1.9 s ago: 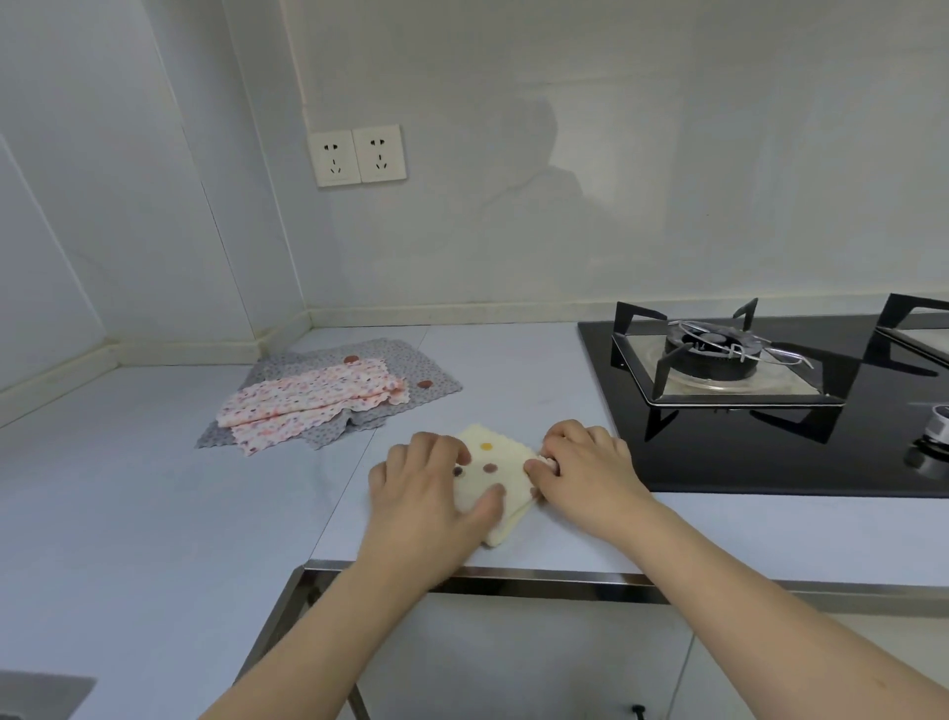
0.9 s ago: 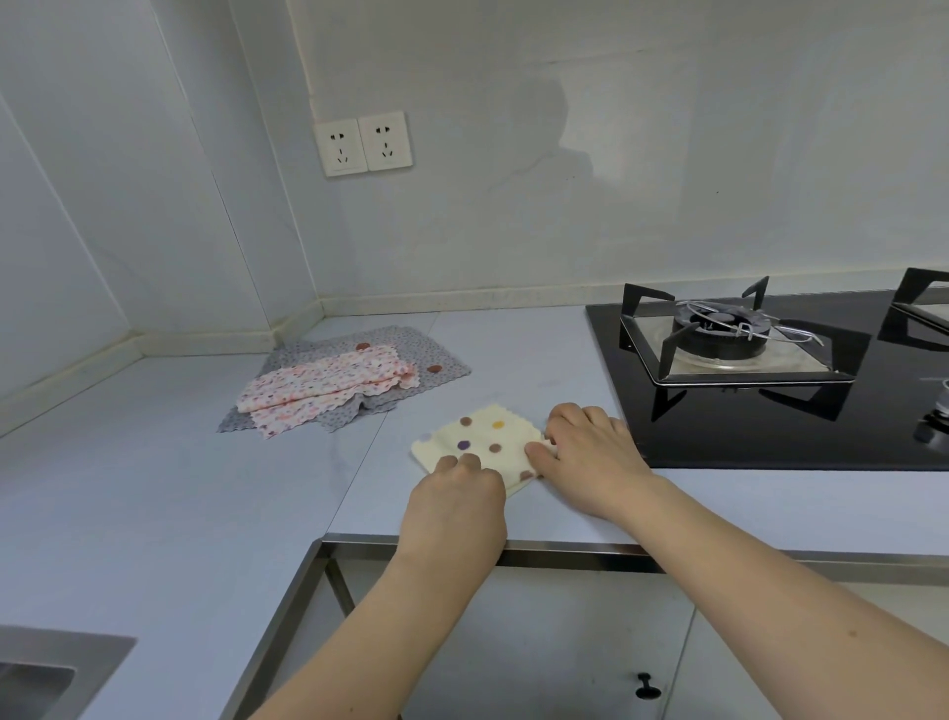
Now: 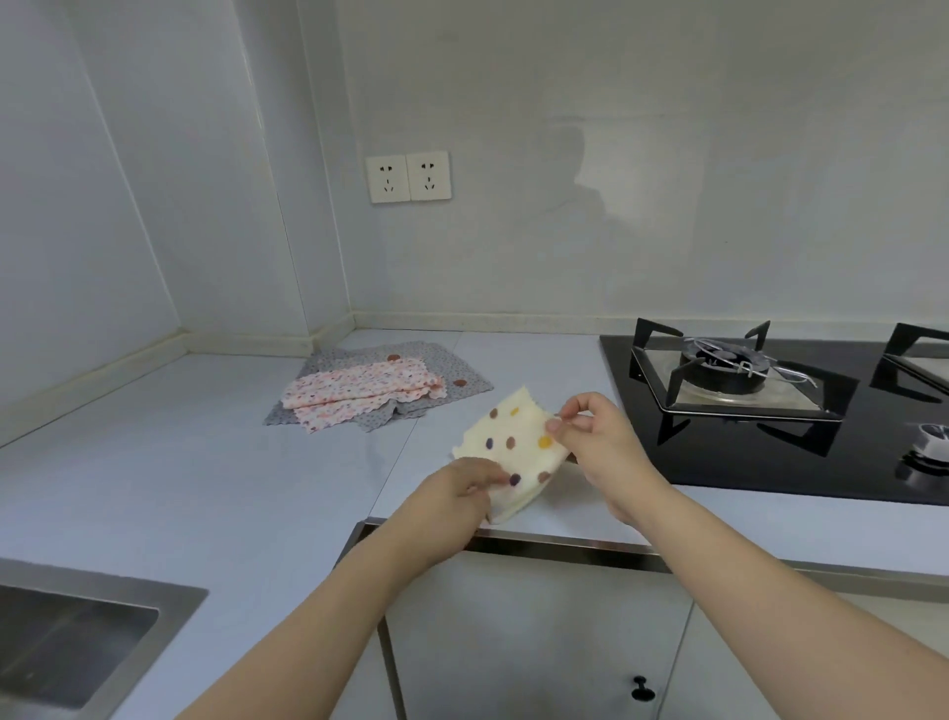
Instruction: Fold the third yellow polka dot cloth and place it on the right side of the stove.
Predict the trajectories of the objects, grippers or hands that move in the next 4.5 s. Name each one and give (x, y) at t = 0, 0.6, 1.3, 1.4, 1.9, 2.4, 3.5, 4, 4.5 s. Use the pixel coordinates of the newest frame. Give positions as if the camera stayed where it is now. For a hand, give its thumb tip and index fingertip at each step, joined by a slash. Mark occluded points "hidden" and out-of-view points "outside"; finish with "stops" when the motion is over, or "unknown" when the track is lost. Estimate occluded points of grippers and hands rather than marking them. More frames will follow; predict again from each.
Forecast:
yellow polka dot cloth: (512, 451) (561, 394) (600, 230) (637, 208) (904, 176) outside outside outside outside
left hand: (478, 490)/(511, 468) (521, 345)/(524, 364) (563, 197)/(565, 220) (598, 169)/(598, 193) (856, 131)/(849, 156) outside outside outside outside
right hand: (547, 424)/(558, 420) (586, 331)/(601, 310) (625, 198)/(612, 222) (665, 171)/(648, 208) (943, 135)/(927, 181) outside outside outside outside

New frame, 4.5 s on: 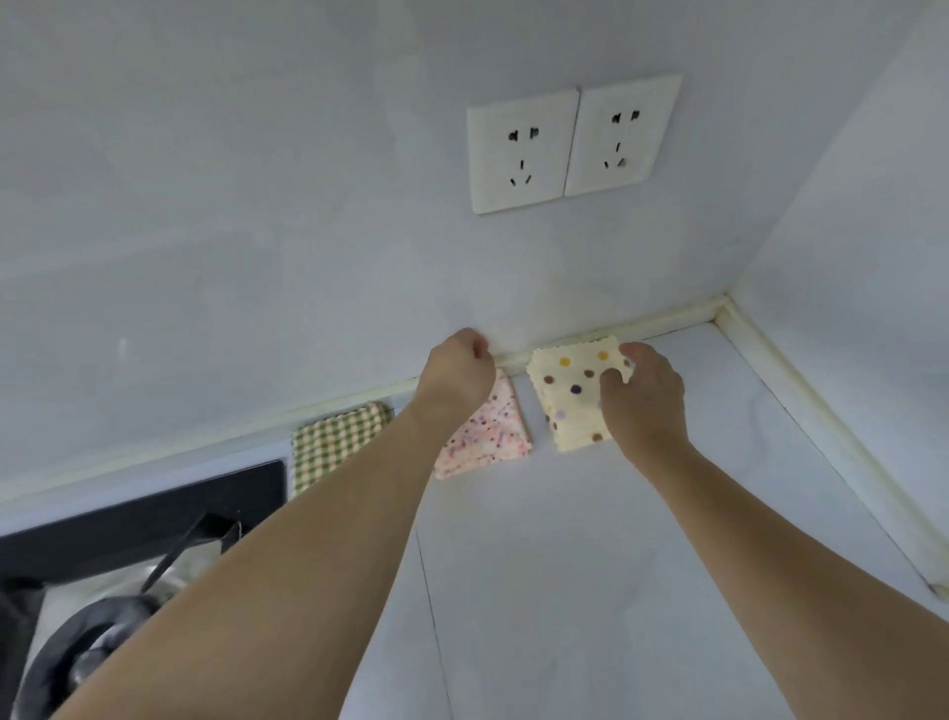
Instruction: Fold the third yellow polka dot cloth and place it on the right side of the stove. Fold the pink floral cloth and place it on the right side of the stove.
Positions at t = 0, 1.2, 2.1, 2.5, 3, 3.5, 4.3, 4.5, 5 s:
left hand: (475, 351)/(489, 354) outside outside outside outside outside unknown
right hand: (617, 375)/(623, 345) outside outside outside outside outside unknown

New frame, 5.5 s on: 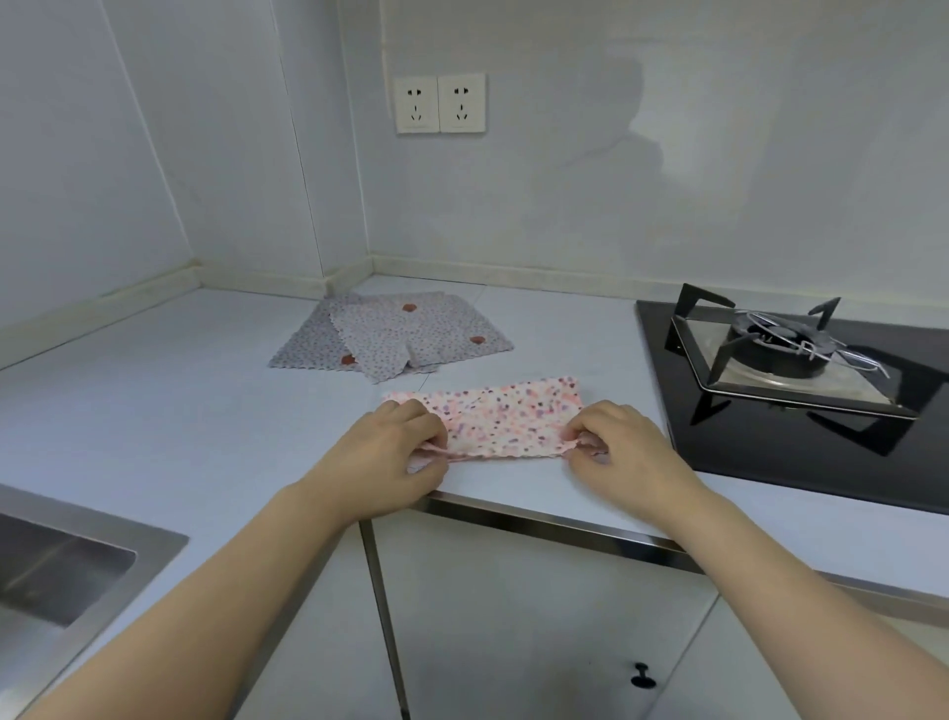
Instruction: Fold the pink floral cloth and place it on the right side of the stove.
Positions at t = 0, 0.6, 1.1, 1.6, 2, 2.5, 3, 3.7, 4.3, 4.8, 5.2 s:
pink floral cloth: (497, 420) (516, 397) (498, 396) (541, 392) (526, 410) (516, 418) (513, 416) (516, 416) (556, 409) (545, 415) (536, 417)
left hand: (437, 459)/(438, 453) (468, 373)/(454, 381) (434, 343)/(431, 357) (450, 350)/(444, 357) (436, 356)/(428, 379) (425, 391)/(425, 402) (433, 390)/(430, 396) (423, 381)/(423, 374) (548, 425)/(546, 388) (539, 411)/(526, 388) (512, 379)/(514, 384)
right hand: (574, 449)/(560, 441) (602, 405)/(606, 402) (622, 389)/(622, 391) (680, 330)/(664, 333) (660, 335)/(655, 344) (611, 370)/(615, 372) (622, 388)/(618, 381) (617, 382)/(616, 380) (614, 387)/(616, 376) (564, 403)/(569, 376) (565, 403)/(570, 374)

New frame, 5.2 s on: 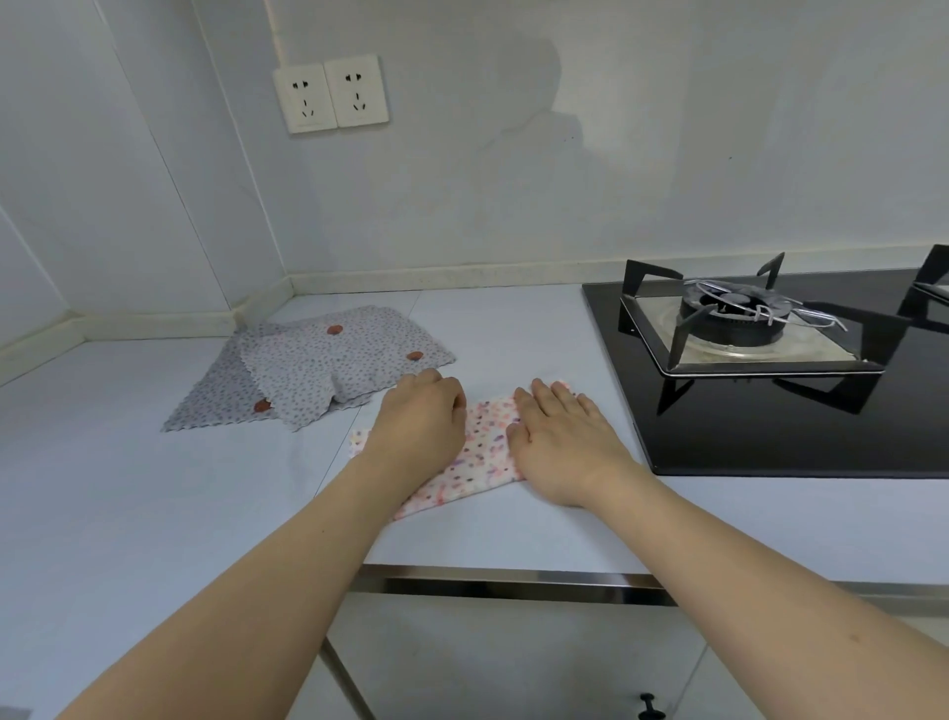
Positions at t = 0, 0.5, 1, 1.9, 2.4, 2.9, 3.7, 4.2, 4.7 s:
pink floral cloth: (482, 448) (485, 446) (486, 447) (477, 448) (438, 450) (437, 450) (447, 437) (468, 447) (471, 445)
left hand: (454, 400)/(458, 404) (462, 396)/(459, 395) (458, 390)/(453, 408) (438, 407)/(420, 417) (380, 406)/(385, 386) (354, 507)/(376, 456) (405, 397)/(404, 410) (427, 396)/(417, 404) (431, 396)/(415, 398)
right hand: (517, 419)/(520, 382) (518, 419)/(521, 380) (519, 418)/(520, 380) (515, 403)/(511, 374) (491, 384)/(489, 334) (404, 531)/(404, 493) (496, 389)/(496, 413) (507, 401)/(516, 415) (510, 401)/(522, 409)

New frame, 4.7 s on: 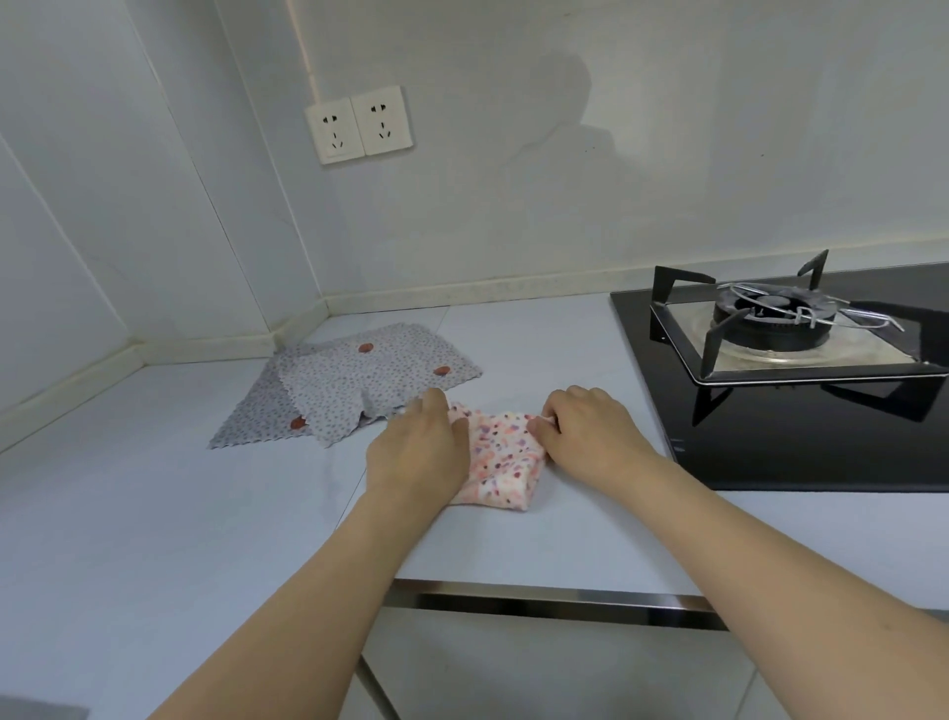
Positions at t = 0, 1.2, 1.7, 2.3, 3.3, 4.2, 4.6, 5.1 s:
pink floral cloth: (497, 459) (496, 454) (484, 421) (544, 375) outside outside outside outside
left hand: (456, 411)/(440, 413) (452, 446)/(437, 434) (463, 388)/(467, 395) (471, 322)/(471, 368) (739, 55)/(749, 87) outside outside outside
right hand: (534, 414)/(548, 422) (524, 427)/(565, 426) (528, 368)/(527, 361) (613, 308)/(597, 338) (911, 26)/(886, 71) outside outside outside

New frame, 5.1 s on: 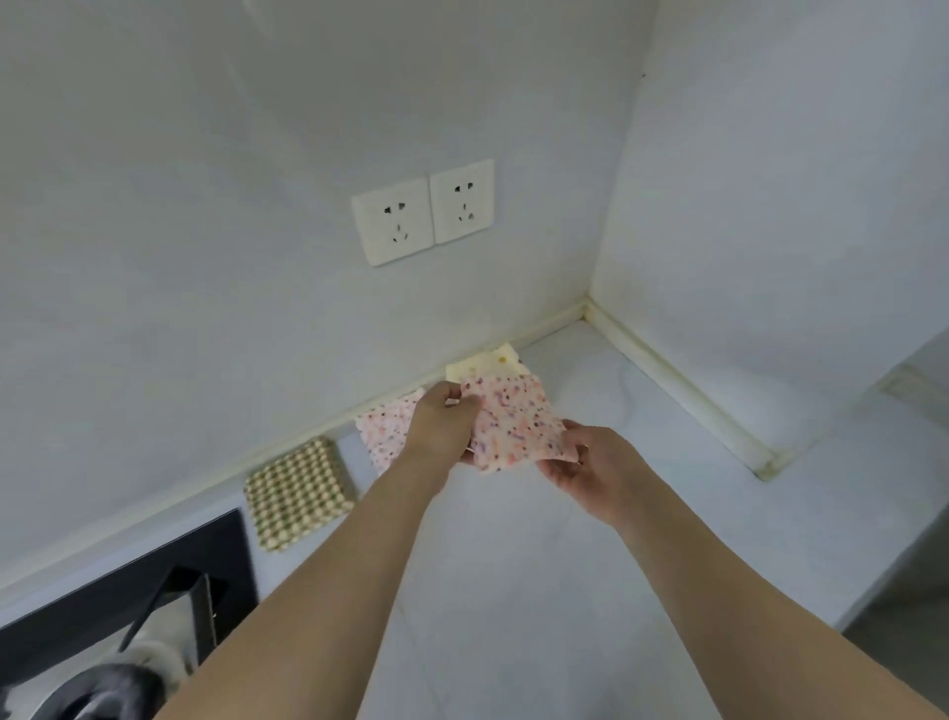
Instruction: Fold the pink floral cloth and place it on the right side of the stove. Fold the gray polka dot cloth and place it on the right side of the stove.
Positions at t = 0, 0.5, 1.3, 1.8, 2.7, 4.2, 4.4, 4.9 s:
pink floral cloth: (512, 420) (421, 385) (369, 432) (276, 521) hidden hidden hidden hidden
left hand: (475, 399)/(478, 405) (375, 393)/(378, 400) (319, 439)/(306, 420) (5, 645)/(6, 594) outside outside outside unknown
right hand: (560, 450)/(547, 431) (462, 402)/(457, 386) (395, 427)/(392, 400) (141, 626)/(151, 554) outside outside outside unknown

